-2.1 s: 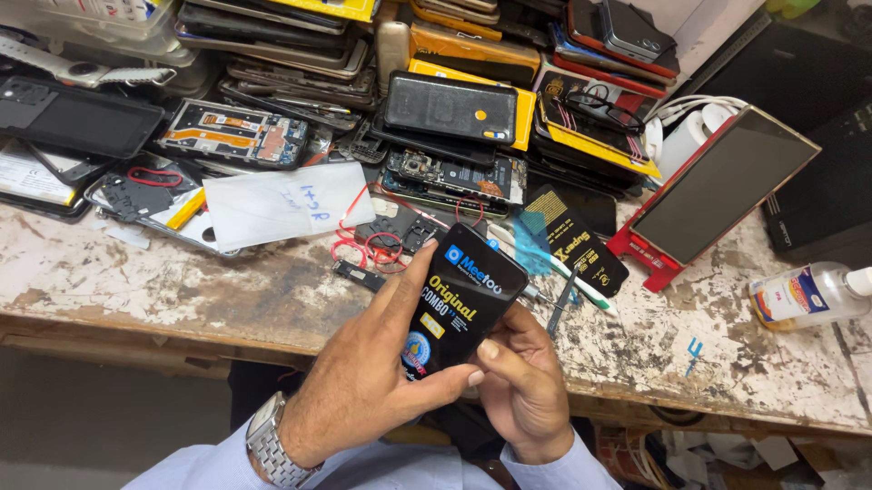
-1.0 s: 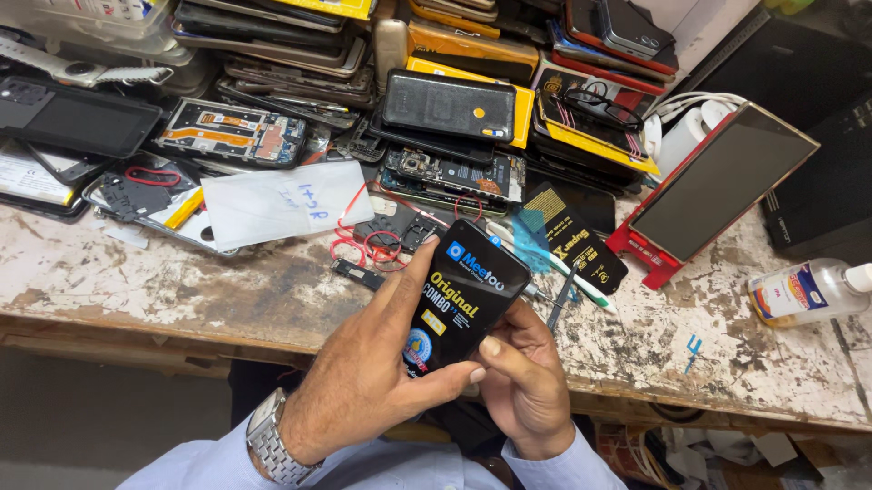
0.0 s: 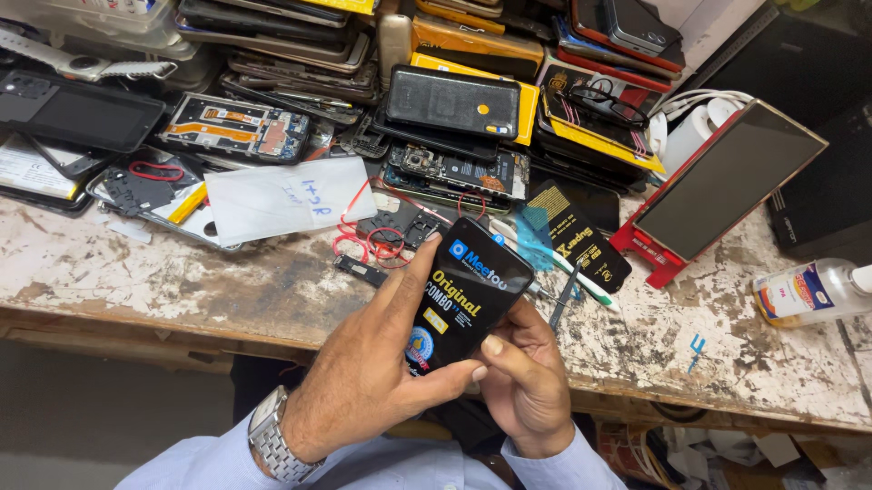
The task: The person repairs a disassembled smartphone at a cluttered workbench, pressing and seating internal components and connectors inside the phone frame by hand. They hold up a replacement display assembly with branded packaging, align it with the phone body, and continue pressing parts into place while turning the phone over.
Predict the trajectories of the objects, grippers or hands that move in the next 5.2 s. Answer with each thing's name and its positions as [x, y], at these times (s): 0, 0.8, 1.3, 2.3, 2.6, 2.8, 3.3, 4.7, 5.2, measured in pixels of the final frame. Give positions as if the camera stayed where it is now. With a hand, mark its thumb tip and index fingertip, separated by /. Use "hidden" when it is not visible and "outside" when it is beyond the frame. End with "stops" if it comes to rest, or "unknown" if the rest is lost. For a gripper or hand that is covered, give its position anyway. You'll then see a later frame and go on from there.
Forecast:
black smartphone with open back and branded screen film: [459, 298] [441, 292] [386, 278] [392, 291] [396, 288] [398, 291] [402, 299] [400, 293] [379, 279]
left hand: [477, 375]/[424, 230] [455, 359]/[426, 241] [348, 259]/[441, 252] [378, 278]/[426, 304] [380, 275]/[430, 309] [383, 278]/[429, 310] [388, 288]/[431, 320] [371, 266]/[431, 306] [329, 241]/[438, 247]
right hand: [492, 343]/[479, 291] [484, 335]/[472, 282] [446, 297]/[444, 279] [413, 272]/[416, 258] [411, 272]/[411, 257] [414, 274]/[416, 259] [421, 283]/[430, 271] [420, 294]/[412, 266] [475, 307]/[484, 302]

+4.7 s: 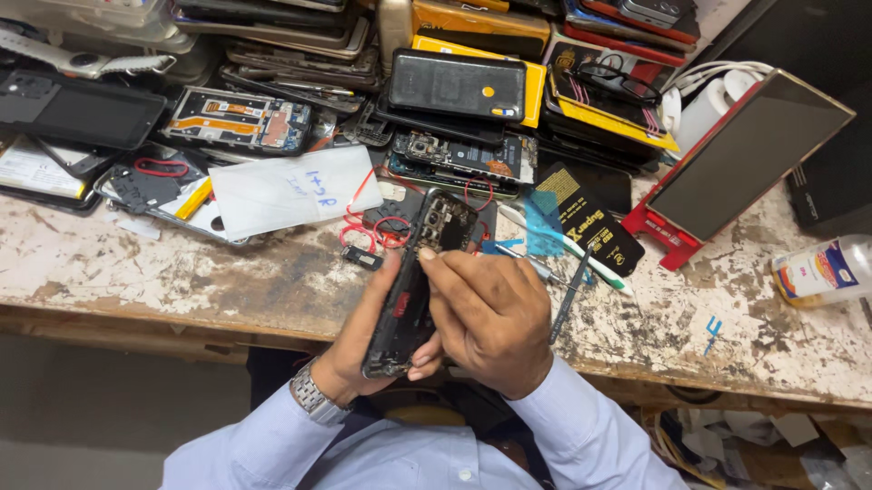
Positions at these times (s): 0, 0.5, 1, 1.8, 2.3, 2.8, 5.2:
black smartphone with open back and branded screen film: [414, 283] [393, 269] [392, 267] [387, 254] [407, 258] [383, 260] [406, 269]
left hand: [384, 257]/[446, 295] [342, 232]/[451, 235] [343, 231]/[453, 236] [333, 219]/[451, 226] [355, 222]/[464, 229] [335, 228]/[429, 239] [358, 236]/[461, 231]
right hand: [435, 284]/[427, 256] [491, 295]/[500, 291] [498, 295]/[511, 286] [588, 286]/[607, 294] [480, 300]/[492, 260] [417, 304]/[437, 240] unknown

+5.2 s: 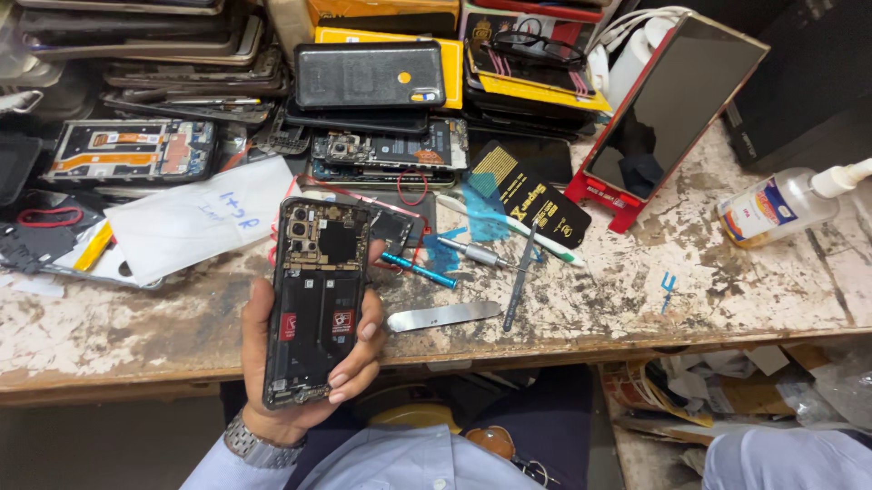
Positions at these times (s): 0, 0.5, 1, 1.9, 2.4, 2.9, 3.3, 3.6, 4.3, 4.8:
black smartphone with open back and branded screen film: [317, 301] [320, 298] [317, 295] [311, 266] [314, 275] [317, 278] [319, 287] [322, 290] [320, 274] [318, 274]
left hand: [250, 276]/[378, 246] [250, 272]/[380, 242] [250, 267]/[377, 239] [253, 240]/[368, 216] [253, 250]/[378, 227] [253, 253]/[376, 230] [252, 255]/[383, 233] [259, 256]/[383, 231] [260, 255]/[378, 234] [259, 254]/[374, 234]

